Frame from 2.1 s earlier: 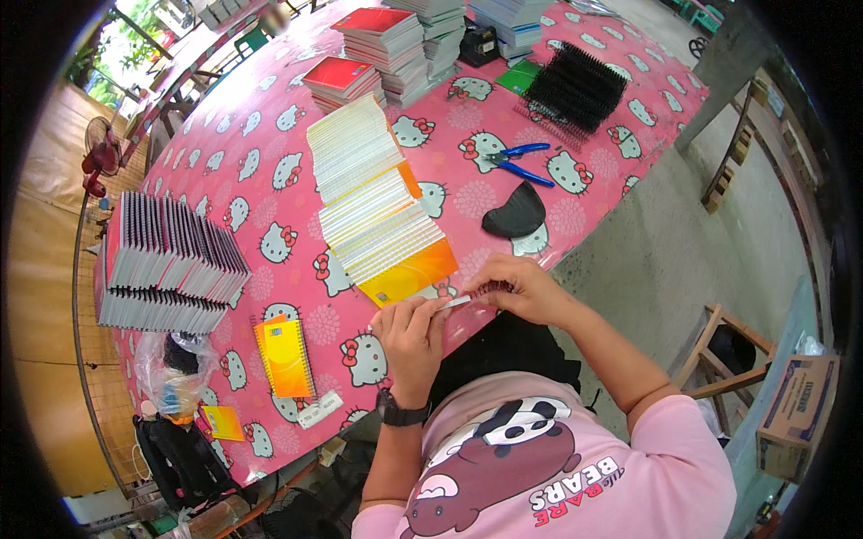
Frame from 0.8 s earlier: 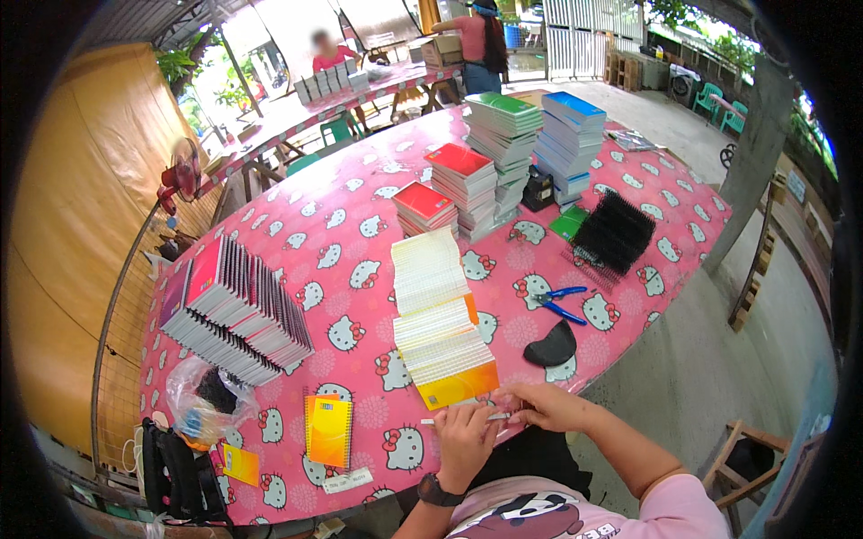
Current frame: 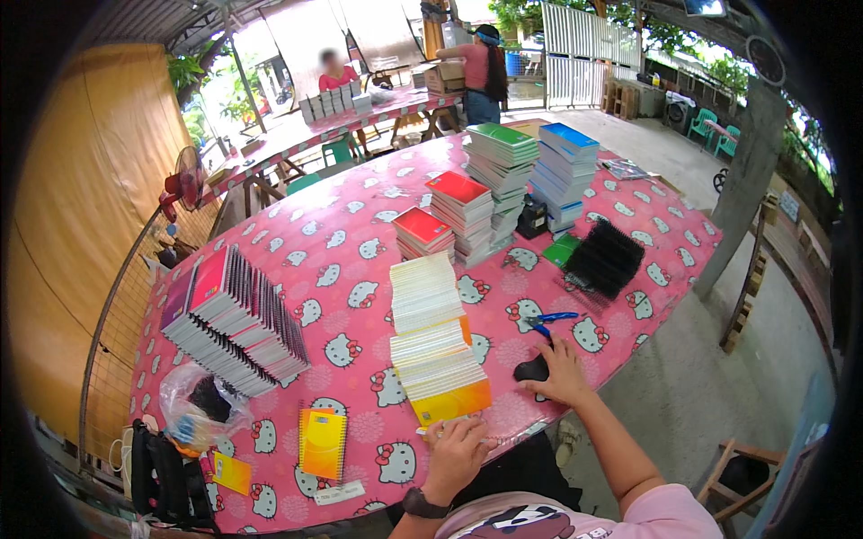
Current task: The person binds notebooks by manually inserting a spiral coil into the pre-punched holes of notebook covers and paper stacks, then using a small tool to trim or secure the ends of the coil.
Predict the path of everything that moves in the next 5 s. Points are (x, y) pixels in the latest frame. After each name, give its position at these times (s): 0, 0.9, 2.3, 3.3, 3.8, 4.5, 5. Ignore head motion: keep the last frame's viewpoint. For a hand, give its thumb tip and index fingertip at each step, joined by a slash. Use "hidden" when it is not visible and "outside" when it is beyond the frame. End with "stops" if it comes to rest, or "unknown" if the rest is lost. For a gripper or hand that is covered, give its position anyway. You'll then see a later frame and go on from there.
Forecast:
black rubber pad: (534, 369) (503, 436) (471, 439) (542, 366) stops
small yellow notebook: (456, 431) (457, 453) (461, 454) (465, 432) (472, 446) (460, 458) (315, 440)
black spiral coil: (514, 435) (480, 458) (468, 460) (471, 424) (474, 434) (447, 443) (337, 445)
left hand: (494, 444)/(489, 431) (469, 460)/(465, 451) (462, 460)/(431, 441) (457, 433)/(454, 421) (463, 439)/(462, 430) (453, 442)/(445, 440) (302, 455)/(288, 450)
right hand: (524, 385)/(540, 343) (498, 452)/(487, 440) (470, 451)/(460, 445) (469, 434)/(464, 412) (465, 446)/(474, 430) (456, 444)/(453, 435) (567, 380)/(572, 366)

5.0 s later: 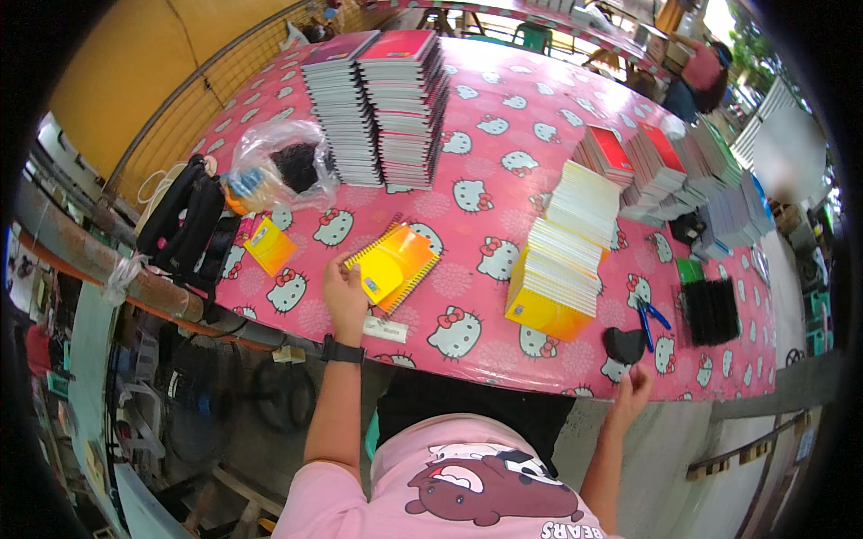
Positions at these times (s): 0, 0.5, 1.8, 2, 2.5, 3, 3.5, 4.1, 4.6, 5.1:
black spiral coil: (406, 280) (380, 254) stops
left hand: (357, 269)/(346, 256) (169, 347)/(159, 347) (143, 346)/(139, 351) (112, 354)/(112, 363) outside outside unknown
right hand: (624, 374)/(634, 366) (652, 393)/(631, 379) (643, 391)/(634, 368) (643, 394)/(638, 368) (628, 397)/(614, 382) (667, 423)/(668, 416) (635, 379)/(639, 375) (624, 375)/(632, 371) stops

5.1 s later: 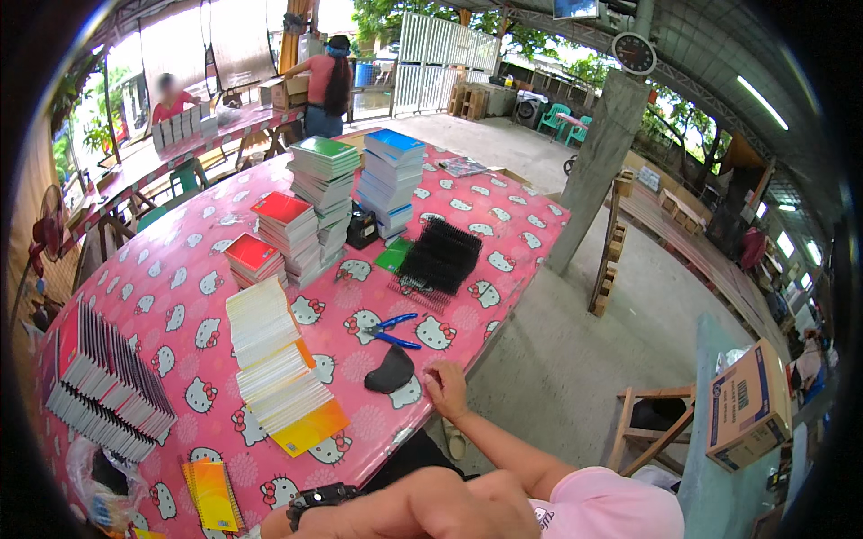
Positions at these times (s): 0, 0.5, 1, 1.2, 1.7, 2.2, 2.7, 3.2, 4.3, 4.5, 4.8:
black rubber pad: (391, 373) (391, 373) (391, 373) (391, 373) (391, 373) (391, 373) (391, 373) (391, 373) (387, 372) (381, 375) (383, 435)
small yellow notebook: hidden (316, 427) (302, 427) (296, 432) (306, 457) (317, 457) (333, 452) (327, 456) (320, 462) (321, 460) (332, 469)
black spiral coil: hidden hidden hidden hidden hidden hidden (422, 276) (372, 429) (379, 444) (380, 440) (392, 462)
left hand: outside (318, 446)/(295, 417) (296, 429)/(286, 415) (294, 441)/(282, 433) (305, 466)/(284, 458) (325, 462)/(321, 449) (342, 454)/(336, 441) (345, 453)/(337, 446) (364, 457)/(356, 447) (364, 457)/(352, 446) (356, 472)/(342, 467)
right hand: (428, 378)/(430, 371) (418, 372)/(420, 361) (305, 423)/(298, 410) (309, 432)/(305, 421) (322, 451)/(319, 439) (331, 419)/(329, 411) (407, 285)/(409, 277) (374, 436)/(363, 428) (387, 387)/(397, 350) (381, 390)/(387, 357) (411, 435)/(381, 436)

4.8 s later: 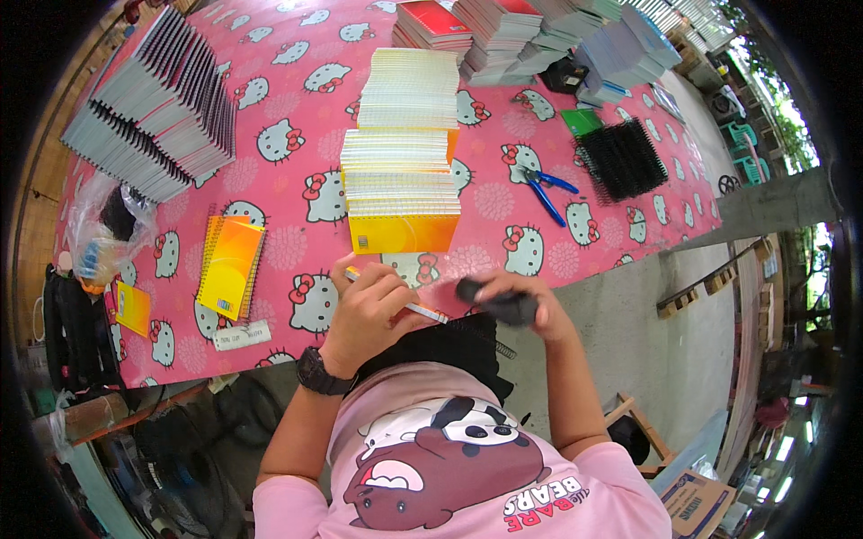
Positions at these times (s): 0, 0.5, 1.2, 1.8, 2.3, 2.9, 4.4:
black rubber pad: (499, 302) (475, 312) (459, 287) (428, 271) (515, 232) (525, 231) (525, 231)
small yellow notebook: (396, 296) (396, 301) (416, 312) (418, 308) (432, 303) (424, 310) (224, 245)
black spiral coil: (472, 330) (454, 326) (432, 320) (424, 311) (453, 296) (439, 305) (244, 239)
left hand: (422, 316)/(413, 303) (422, 323)/(420, 284) (413, 314)/(388, 292) (418, 314)/(389, 290) (420, 295)/(406, 279) (426, 312)/(416, 296) (250, 258)/(202, 228)
right hand: (528, 324)/(480, 294) (462, 326)/(456, 289) (457, 314)/(445, 285) (428, 301)/(427, 271) (493, 246)/(517, 217) (427, 310)/(433, 292) (428, 220)/(422, 200)

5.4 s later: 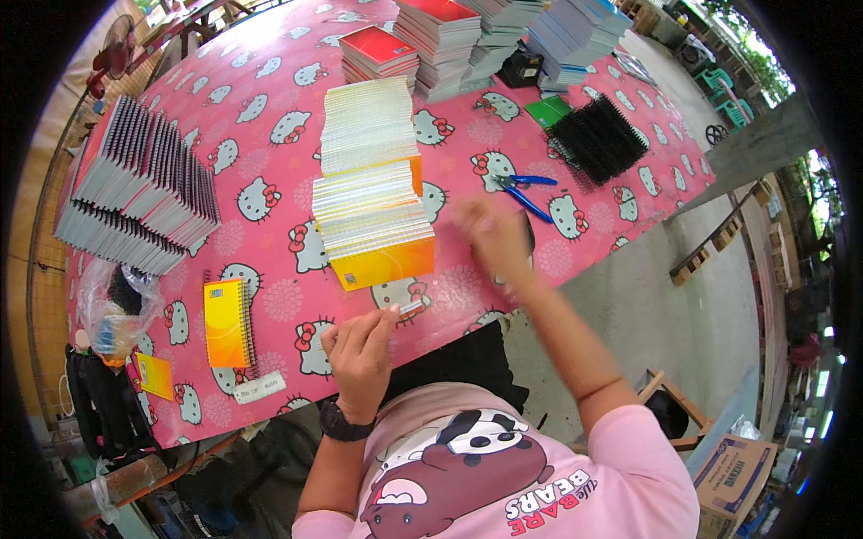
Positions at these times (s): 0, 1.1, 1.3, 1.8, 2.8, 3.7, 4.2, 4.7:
black rubber pad: (523, 234) (523, 234) (523, 234) (523, 234) (499, 249) (437, 310) (426, 324) (412, 316)
small yellow notebook: (380, 319) (395, 323) (396, 325) (393, 328) (385, 334) (389, 339) (408, 347) (410, 347)
black spiral coil: hidden (453, 304) (465, 315) (460, 326) (471, 341) (446, 355) (430, 355) (414, 351)
left hand: (382, 331)/(394, 309) (414, 331)/(415, 317) (414, 332)/(415, 319) (423, 335)/(423, 318) (441, 350)/(434, 336) (404, 343)/(377, 305) (412, 350)/(379, 333) (412, 345)/(377, 332)
right hand: (468, 215)/(463, 204) (467, 309)/(451, 294) (461, 323)/(448, 310) (456, 322)/(437, 286) (491, 269)/(504, 233) (443, 352)/(429, 314) (439, 358)/(425, 327) (419, 357)/(408, 320)

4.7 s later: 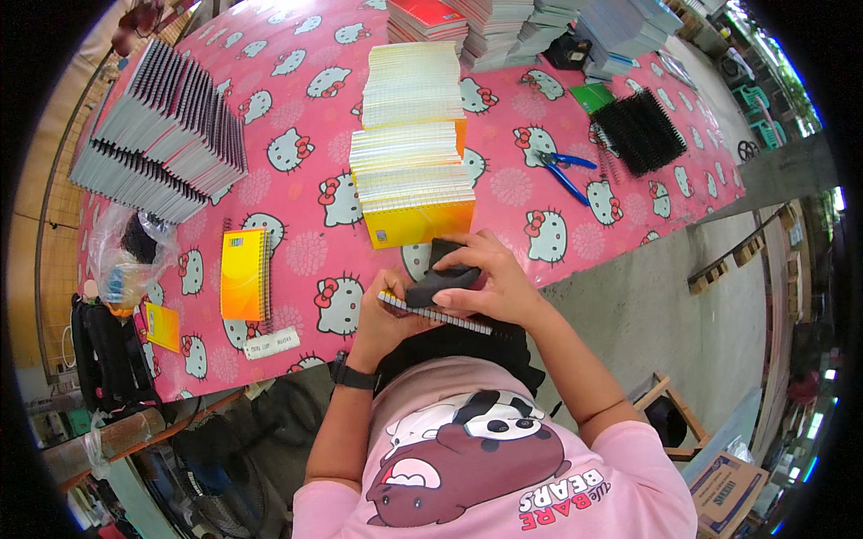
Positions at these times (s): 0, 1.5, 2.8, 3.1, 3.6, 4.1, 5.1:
black rubber pad: (442, 279) (547, 221) stops
small yellow notebook: (434, 313) (430, 311) (231, 270) stops
small yellow notebook: (421, 224) (421, 224) (402, 265) (417, 271) (412, 272) (411, 277) (404, 281)
black spiral coil: (440, 317) (440, 306) (211, 275) stops
black spiral coil: hidden hidden hidden hidden (603, 145) (498, 261) (493, 285)
left hand: (434, 312)/(400, 295) (442, 314)/(427, 301) (435, 271)/(440, 249) (434, 283)/(447, 264) (431, 282)/(441, 266) (439, 282)/(441, 270) (464, 301)/(463, 280)
right hand: (444, 323)/(436, 285) (442, 318)/(440, 300) (445, 268)/(442, 252) (565, 152)/(563, 145) (601, 138)/(606, 132) (516, 259)/(504, 247) (510, 256)/(513, 223)

